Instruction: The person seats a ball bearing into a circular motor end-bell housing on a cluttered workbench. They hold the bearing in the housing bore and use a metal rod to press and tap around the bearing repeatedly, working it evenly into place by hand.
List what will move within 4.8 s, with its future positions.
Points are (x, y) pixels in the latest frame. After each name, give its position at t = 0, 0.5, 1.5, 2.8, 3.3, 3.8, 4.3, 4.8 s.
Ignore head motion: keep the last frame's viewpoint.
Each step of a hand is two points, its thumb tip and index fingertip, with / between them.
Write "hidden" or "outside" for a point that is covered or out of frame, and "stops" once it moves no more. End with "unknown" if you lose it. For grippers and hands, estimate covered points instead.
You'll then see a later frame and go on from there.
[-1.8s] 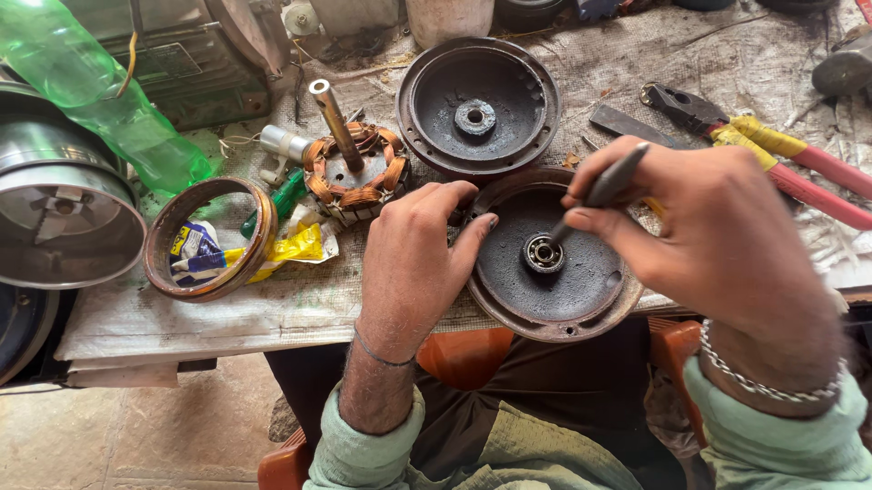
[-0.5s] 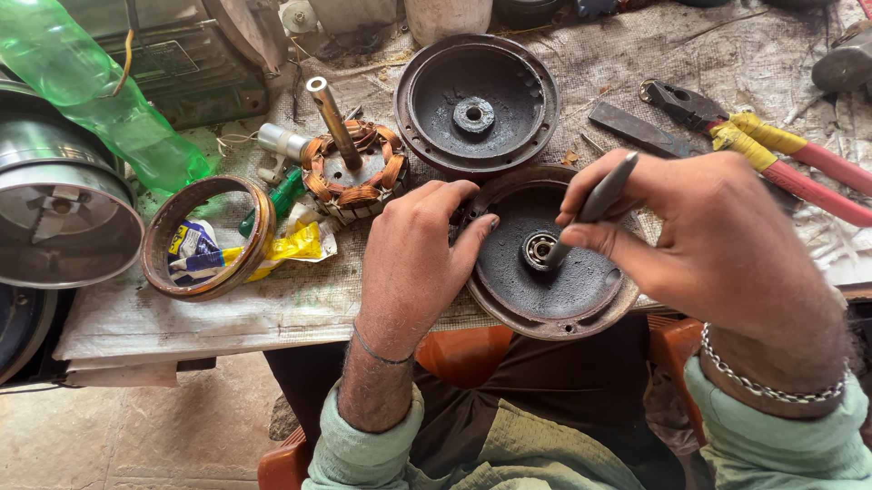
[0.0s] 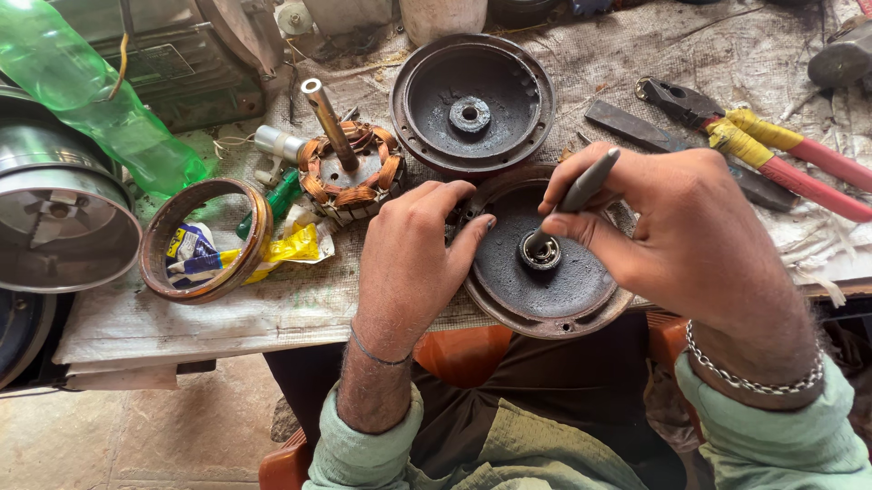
grey knurled metal punch rod: (575, 199) (581, 197) (572, 198) (573, 193) (584, 187) (577, 204) (605, 167) (623, 120)
right hand: (556, 225)/(560, 196) (559, 222)/(569, 193) (555, 220)/(564, 192) (549, 220)/(562, 192) (562, 211)/(577, 186) (550, 229)/(558, 198) (599, 159)/(583, 83) (591, 148)/(633, 86)

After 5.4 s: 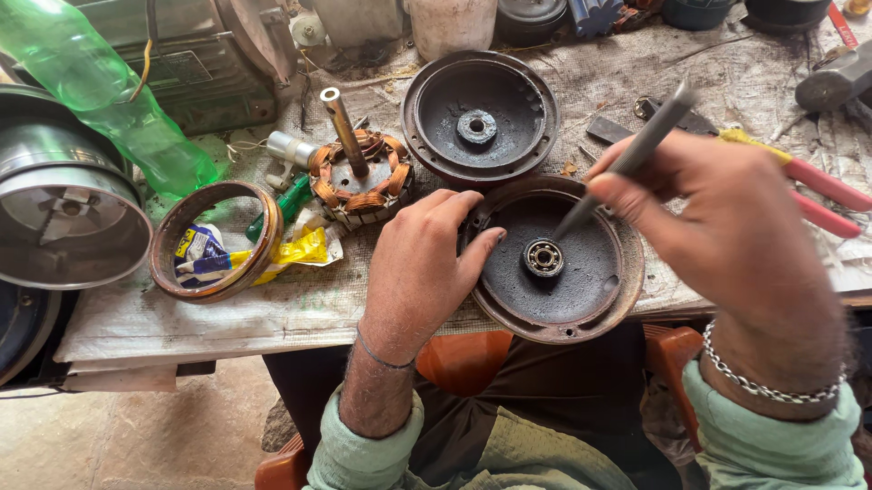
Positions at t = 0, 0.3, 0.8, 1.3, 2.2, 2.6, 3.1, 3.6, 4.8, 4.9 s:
grey knurled metal punch rod: (623, 165) (594, 183) (590, 205) (593, 230) (585, 213) (591, 209) (588, 217) (577, 212) (600, 197) (606, 190)
right hand: (599, 190)/(601, 170) (575, 212)/(577, 183) (572, 236)/(572, 208) (579, 266)/(564, 240) (558, 253)/(557, 233) (568, 242)/(575, 228) (568, 249)/(572, 230) (551, 239)/(557, 225) (571, 221)/(575, 203) (571, 218)/(579, 194)

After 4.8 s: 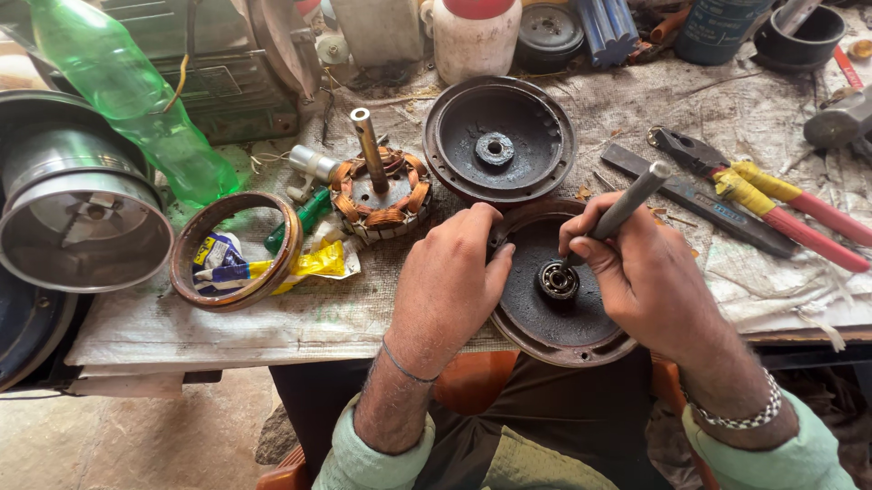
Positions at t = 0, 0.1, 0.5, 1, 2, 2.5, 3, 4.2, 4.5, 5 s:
grey knurled metal punch rod: (610, 220) (617, 214) (615, 218) (612, 224) (603, 230) (605, 229) (606, 240) (590, 236) (592, 242) (584, 243)
right hand: (580, 243)/(586, 225) (581, 240)/(590, 218) (579, 242)/(588, 225) (582, 251)/(587, 233) (574, 253)/(580, 233) (573, 251)/(582, 232) (571, 273)/(573, 258) (566, 260)/(568, 245) (569, 270)/(566, 252) (563, 260)/(565, 246)

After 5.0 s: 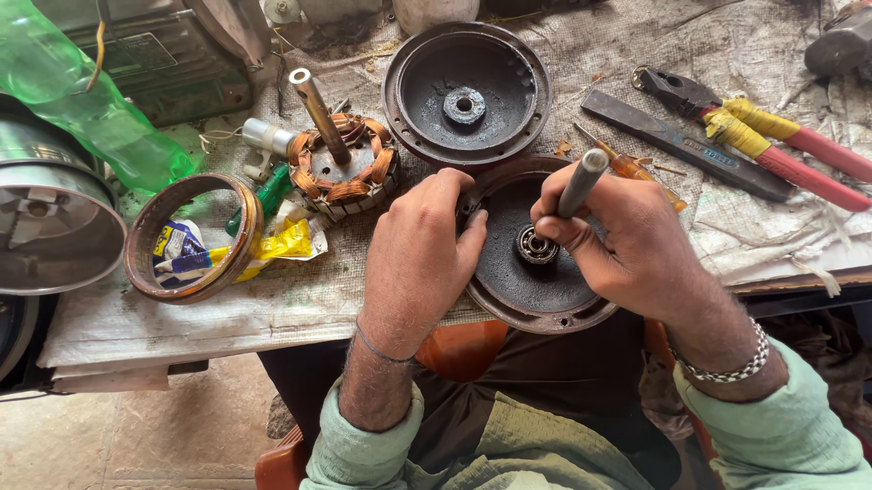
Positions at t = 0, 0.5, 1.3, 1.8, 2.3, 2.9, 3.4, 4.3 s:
grey knurled metal punch rod: (570, 201) (579, 197) (594, 181) (588, 186) (588, 182) (602, 165) (596, 179) (583, 209)
right hand: (549, 221)/(550, 206) (550, 217)/(552, 202) (558, 214)/(563, 196) (557, 215)/(562, 199) (556, 221)/(561, 203) (561, 205)/(569, 189) (563, 217)/(565, 201) (547, 244)/(552, 229)

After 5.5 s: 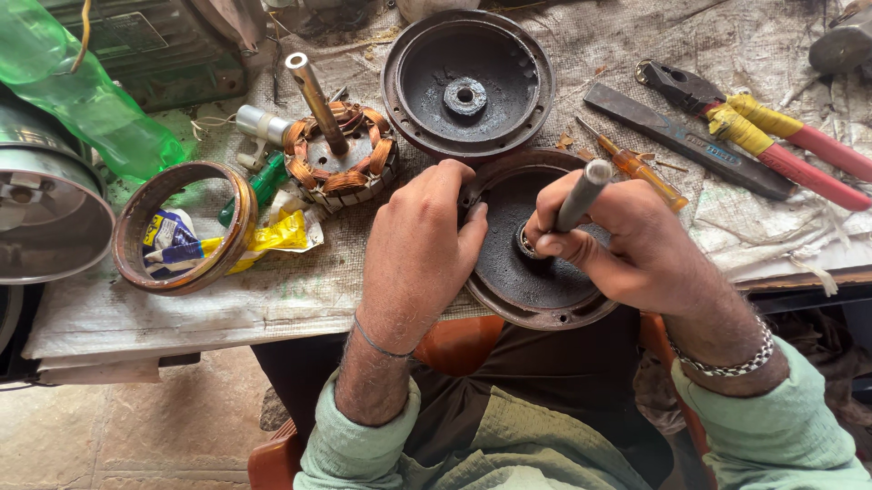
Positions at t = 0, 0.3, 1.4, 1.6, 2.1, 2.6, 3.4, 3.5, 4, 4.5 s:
grey knurled metal punch rod: (572, 210) (571, 208) (619, 170) (609, 176) (604, 172) (590, 205) (587, 195) (587, 199) (586, 189) (593, 226)
right hand: (546, 239)/(549, 228) (547, 238)/(545, 221) (567, 204)/(579, 183) (562, 206)/(573, 184) (559, 208)/(567, 185) (553, 240)/(560, 223) (556, 219)/(561, 209) (551, 236)/(557, 221) (551, 212)/(555, 200) (553, 247)/(550, 237)

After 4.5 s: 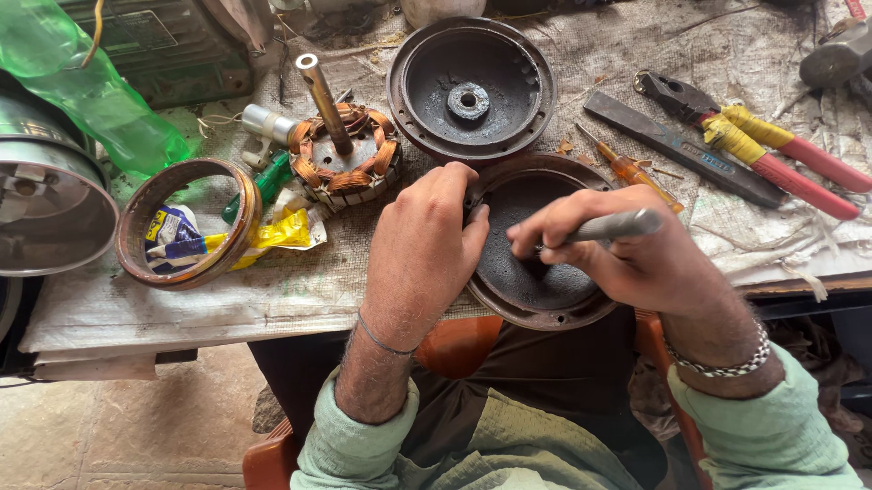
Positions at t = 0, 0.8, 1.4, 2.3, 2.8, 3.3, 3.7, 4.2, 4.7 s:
grey knurled metal punch rod: (590, 231) (578, 195) (582, 225) (591, 186) (583, 234) (568, 237) (571, 196) (566, 212) (577, 211)
right hand: (550, 251)/(547, 241) (557, 215)/(553, 198) (549, 247)/(551, 244) (567, 225)/(566, 213) (561, 253)/(552, 245) (540, 254)/(535, 247) (564, 225)/(544, 208) (543, 232)/(542, 225) (555, 245)/(553, 233)

